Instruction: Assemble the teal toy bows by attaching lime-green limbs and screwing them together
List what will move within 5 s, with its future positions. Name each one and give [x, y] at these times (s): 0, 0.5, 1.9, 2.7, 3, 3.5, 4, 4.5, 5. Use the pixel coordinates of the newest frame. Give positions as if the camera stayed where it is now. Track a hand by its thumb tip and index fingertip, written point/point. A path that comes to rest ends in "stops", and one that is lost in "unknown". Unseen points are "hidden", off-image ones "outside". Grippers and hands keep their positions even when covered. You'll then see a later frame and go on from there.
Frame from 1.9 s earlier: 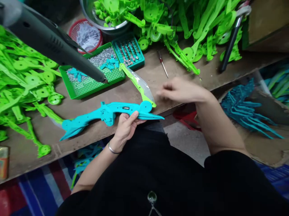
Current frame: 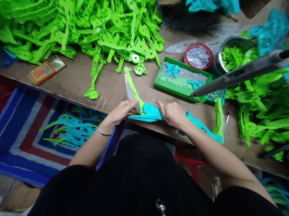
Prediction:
teal toy bow with lime-green limbs: [182, 122] [185, 123] [192, 110] [181, 103] [179, 103] [180, 103] [186, 109] [187, 111] [188, 112]
gray electric screwdriver: [239, 74] [239, 74] [238, 62] [192, 47] [192, 44] [209, 40] [177, 80] [176, 83] [177, 84]
left hand: [140, 100]/[138, 104] [152, 117]/[150, 116] [150, 100]/[148, 102] [149, 98]/[148, 102] [148, 99]/[148, 102] [149, 99]/[149, 102] [148, 98]/[149, 102] [148, 99]/[150, 102] [150, 105]/[150, 103]
right hand: [156, 104]/[159, 109] [152, 109]/[158, 116] [200, 70]/[197, 60] [168, 52]/[170, 54] [167, 52]/[170, 53] [172, 55]/[174, 63] [153, 92]/[157, 84] [153, 94]/[156, 86] [153, 95]/[156, 86]

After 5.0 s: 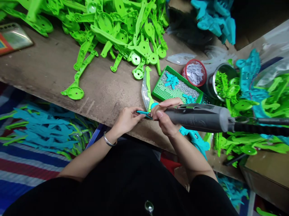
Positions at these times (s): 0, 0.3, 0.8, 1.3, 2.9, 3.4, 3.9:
gray electric screwdriver: [194, 117] [202, 120] [192, 118] [194, 118] [195, 118] [183, 111] [235, 94]
left hand: [147, 116]/[145, 113] [147, 114]/[145, 113] [146, 114]/[145, 113] [146, 114]/[145, 113] [145, 113]/[146, 113] [144, 114]/[146, 115] [136, 121]/[136, 119]
right hand: [157, 113]/[162, 104] [160, 114]/[166, 105] [157, 114]/[163, 106] [157, 113]/[162, 105] [156, 113]/[163, 107] [145, 119]/[149, 114] [206, 87]/[205, 86]

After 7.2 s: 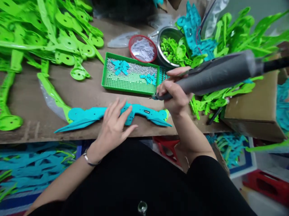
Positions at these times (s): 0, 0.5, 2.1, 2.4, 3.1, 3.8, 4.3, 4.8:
gray electric screwdriver: [210, 77] [250, 126] hidden [201, 122] [178, 62] [186, 58] [211, 106] [195, 106]
left hand: [133, 122]/[133, 105] [167, 121]/[162, 122] [164, 125]/[164, 111] [162, 126]/[164, 111] [155, 125]/[151, 107] [156, 125]/[152, 107] [156, 126]/[153, 108] [155, 123]/[153, 108]
right hand: [168, 80]/[171, 75] [205, 120]/[202, 113] unknown

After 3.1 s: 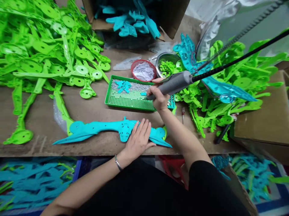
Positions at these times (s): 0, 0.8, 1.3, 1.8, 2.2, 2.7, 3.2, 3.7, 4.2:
gray electric screwdriver: [173, 85] [178, 82] [208, 129] [193, 127] [209, 117] [213, 119] [215, 124] [209, 120] [175, 85]
left hand: [155, 143]/[150, 123] [156, 143]/[152, 124] [156, 144]/[153, 124] [155, 141]/[153, 125] [140, 96]/[143, 96] [142, 86]/[147, 84] [146, 130]/[145, 128] [145, 129]/[144, 126] [141, 130]/[144, 125]
right hand: [151, 85]/[153, 85] [154, 85]/[158, 82] [175, 128]/[179, 122] [164, 134]/[164, 126] [174, 121]/[177, 113] [176, 122]/[179, 113] [173, 125]/[175, 116] [170, 123]/[172, 113] [152, 86]/[154, 87]

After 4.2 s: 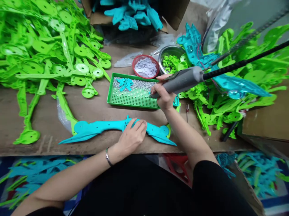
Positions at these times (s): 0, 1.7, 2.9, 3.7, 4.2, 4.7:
gray electric screwdriver: [180, 82] [166, 114] [168, 76] [176, 86] [183, 95] [171, 79]
left hand: [144, 129]/[147, 123] [141, 133]/[148, 125] stops
right hand: [155, 84]/[157, 84] [137, 127]/[141, 121] [146, 80]/[150, 79] unknown

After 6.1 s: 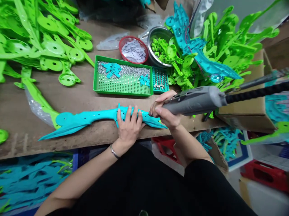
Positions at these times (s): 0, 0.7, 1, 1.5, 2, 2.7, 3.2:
teal toy bow with lime-green limbs: [121, 114] [121, 113] [120, 113] [120, 115] [120, 115] [127, 113] [127, 114]
gray electric screwdriver: [190, 102] [192, 85] [189, 71] [157, 59] [154, 56] [155, 79] [142, 89]
left hand: [146, 122]/[144, 112] [146, 123]/[143, 112] [138, 123]/[139, 109] [123, 128]/[116, 106] [123, 128]/[116, 107] [132, 125]/[122, 104] [132, 126]/[121, 104]
right hand: [156, 109]/[158, 101] [159, 103]/[157, 94] [158, 73]/[162, 69] [135, 61]/[137, 68] [130, 62]/[132, 62] [123, 91]/[127, 83] [113, 102]/[117, 96]

